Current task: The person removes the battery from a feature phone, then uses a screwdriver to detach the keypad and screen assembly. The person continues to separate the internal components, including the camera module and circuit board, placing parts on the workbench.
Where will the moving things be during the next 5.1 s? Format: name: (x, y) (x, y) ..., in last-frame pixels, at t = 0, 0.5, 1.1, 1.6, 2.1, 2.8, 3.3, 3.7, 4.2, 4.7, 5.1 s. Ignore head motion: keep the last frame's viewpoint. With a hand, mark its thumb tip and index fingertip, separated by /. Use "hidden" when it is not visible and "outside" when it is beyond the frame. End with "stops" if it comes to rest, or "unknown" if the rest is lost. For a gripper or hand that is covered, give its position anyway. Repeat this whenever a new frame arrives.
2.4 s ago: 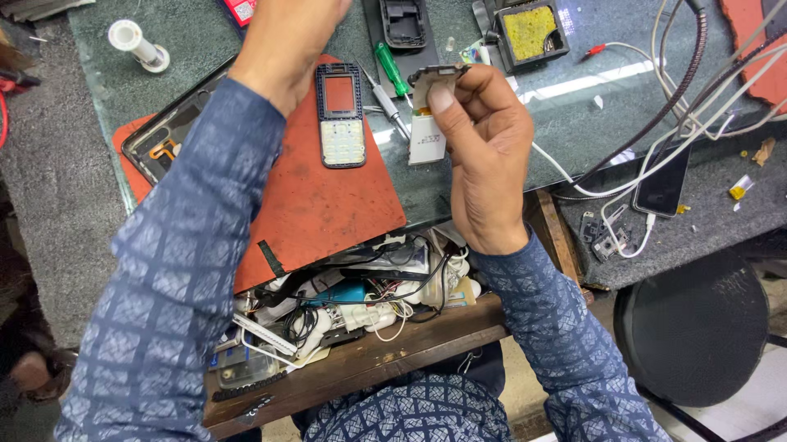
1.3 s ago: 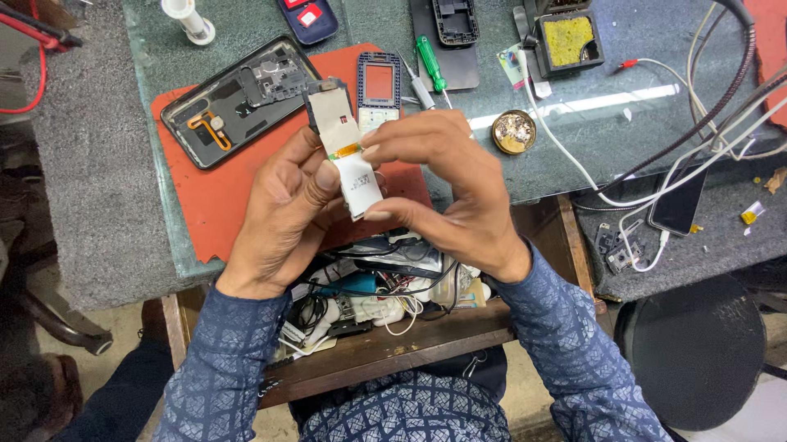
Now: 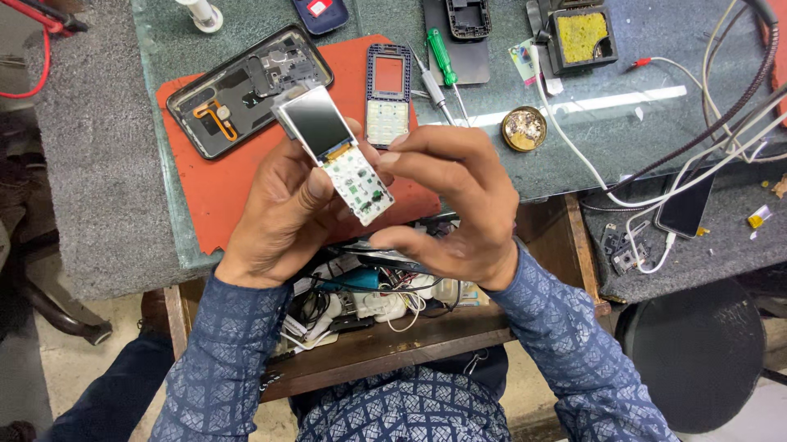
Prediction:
feature phone circuit board with screen: (336, 153) (353, 170) (379, 189) (383, 182) (376, 187) (377, 192) (379, 196) (386, 198) (371, 197) (363, 193) (348, 202)
white keypad dome sheet: (359, 185) (383, 177) (386, 156) (386, 164) (390, 166) (389, 175) (396, 178) (405, 181) (385, 180) (379, 178) (368, 189)
left hand: (321, 175)/(351, 131) (264, 155)/(346, 122) (362, 182)/(367, 178) (380, 181)/(373, 169) (385, 183)/(381, 165) (386, 186)/(385, 161) (390, 193)/(392, 169) (392, 194)/(393, 177) (392, 188)/(391, 181) (388, 187)/(391, 173) (365, 190)/(366, 173)
right hand: (373, 232)/(395, 164) (406, 188)/(404, 170) (428, 141)/(414, 119) (409, 162)/(418, 131) (403, 161)/(404, 125) (410, 164)/(406, 148) (400, 168)/(409, 149) (439, 137)/(417, 150) (442, 133)/(418, 125) (443, 129)/(434, 131) (474, 114)/(474, 96)

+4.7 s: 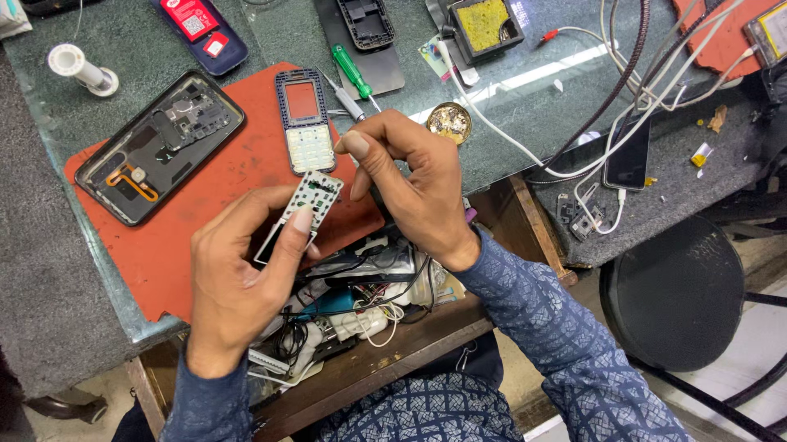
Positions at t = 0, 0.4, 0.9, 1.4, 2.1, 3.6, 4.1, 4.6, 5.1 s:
feature phone circuit board with screen: (299, 219) (283, 231) (262, 231) stops
white keypad dome sheet: (312, 200) (303, 214) (290, 210) stops
small thin metal blade: (338, 112) (338, 112) (338, 112) (338, 112) (338, 112) (338, 112) (338, 112) (345, 107) (350, 162)
green-handled screwdriver: (360, 82) (360, 82) (360, 82) (360, 82) (360, 82) (360, 82) (338, 79) (336, 81) (360, 94)
left hand: (306, 213)/(308, 198) (285, 221)/(285, 203) (274, 223)/(264, 195) (206, 199)/(193, 157) (220, 199)/(216, 149) (152, 206)/(98, 161) (208, 198)/(193, 170) (351, 248)/(314, 188) (342, 248)/(295, 176)
right hand: (350, 144)/(342, 148) (372, 125)/(366, 109) (369, 122)/(367, 105) (335, 167)/(330, 152) (331, 181)/(328, 152) (385, 112)/(385, 103) (316, 102)/(314, 92) (353, 107)/(347, 94) (373, 177)/(348, 158)

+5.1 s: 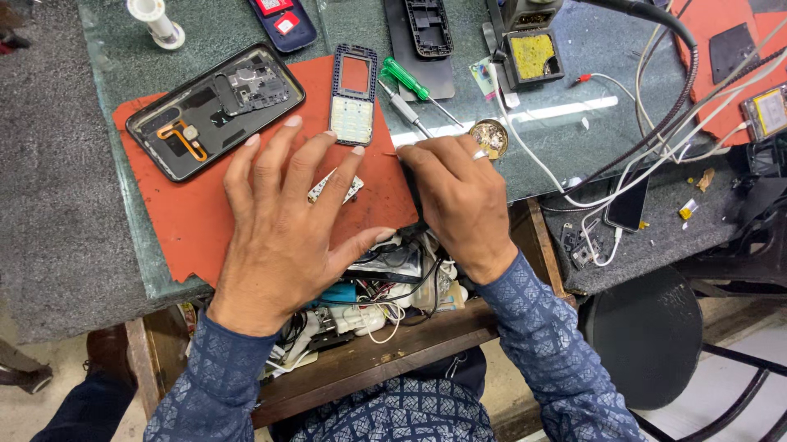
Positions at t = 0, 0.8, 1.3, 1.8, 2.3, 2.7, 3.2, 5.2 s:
small thin metal blade: (392, 153) (413, 159) (358, 164) (358, 170) stops
left hand: (387, 235)/(353, 157) (344, 215)/(330, 160) (339, 210)/(332, 169) (343, 208)/(336, 171) stops
right hand: (422, 171)/(405, 148) (431, 165)/(417, 143) (371, 169)/(364, 158) (372, 175)/(365, 163) stops

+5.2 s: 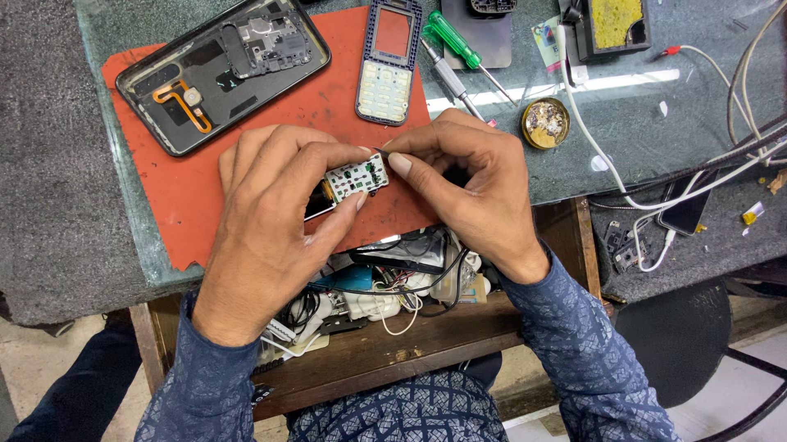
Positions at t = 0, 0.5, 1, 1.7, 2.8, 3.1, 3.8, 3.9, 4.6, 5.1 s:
small thin metal blade: (380, 150) (381, 150) (379, 150) hidden (388, 157) (389, 156) (387, 159) (385, 159) (437, 117) hidden
right hand: (400, 164)/(393, 150) (399, 163)/(392, 150) (399, 166)/(392, 151) (390, 174)/(394, 163) (409, 165)/(405, 155) (413, 162)/(403, 150) (411, 159)/(402, 150) (408, 160)/(402, 151) (450, 117)/(453, 119) (391, 166)/(393, 140)

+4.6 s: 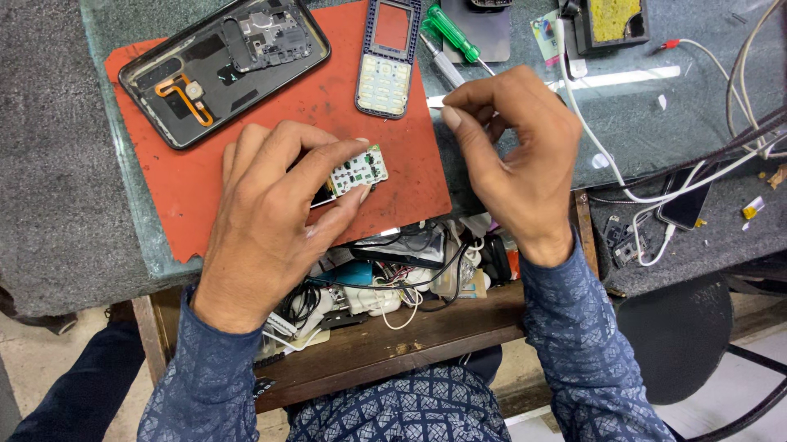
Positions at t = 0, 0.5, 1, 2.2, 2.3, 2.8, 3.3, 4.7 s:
feature phone circuit board with screen: (339, 180) (346, 179) (349, 177) (355, 175) (355, 176) (357, 167) (369, 165) (358, 158)
white keypad dome sheet: (359, 171) (362, 170) (370, 169) (366, 164) (366, 166) (375, 154) (378, 156) (368, 160)
small thin metal blade: (437, 108) hidden hidden (441, 124) stops
left hand: (364, 196)/(362, 149) (360, 194)/(362, 142) (363, 189)/(369, 145) (370, 177)/(361, 141) (370, 176)/(360, 142) (375, 178)/(358, 134) (377, 166)/(363, 131) (369, 172)/(356, 123)
right hand: (450, 109)/(453, 110) (391, 158)/(393, 131) (395, 149)/(417, 136) (394, 158)/(407, 168) (393, 158)/(409, 169) (422, 138)/(462, 126) (407, 145)/(419, 136) (398, 157)/(406, 142)

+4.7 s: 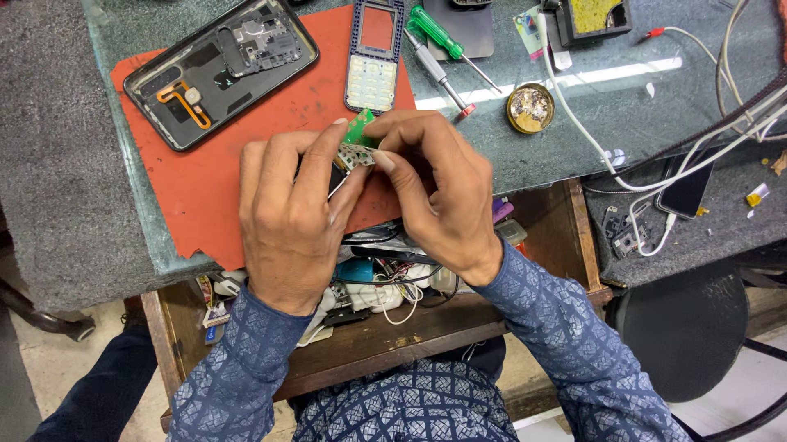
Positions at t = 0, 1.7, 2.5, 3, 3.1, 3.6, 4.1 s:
feature phone circuit board with screen: (346, 155) (336, 161) (358, 169) (346, 166) (345, 164) (365, 175) (372, 194)
white keypad dome sheet: (357, 156) outside hidden hidden hidden hidden hidden
left hand: (357, 168)/(341, 120) (357, 166)/(330, 120) (374, 178)/(351, 136) (366, 171)/(342, 129) (364, 171)/(337, 125) (336, 171)/(372, 186) (346, 173)/(390, 182)
right hand: (383, 152)/(389, 137) outside (409, 118)/(404, 130) (399, 132)/(414, 112) (405, 128)/(422, 104) (398, 159)/(393, 122) (403, 148)/(395, 125)

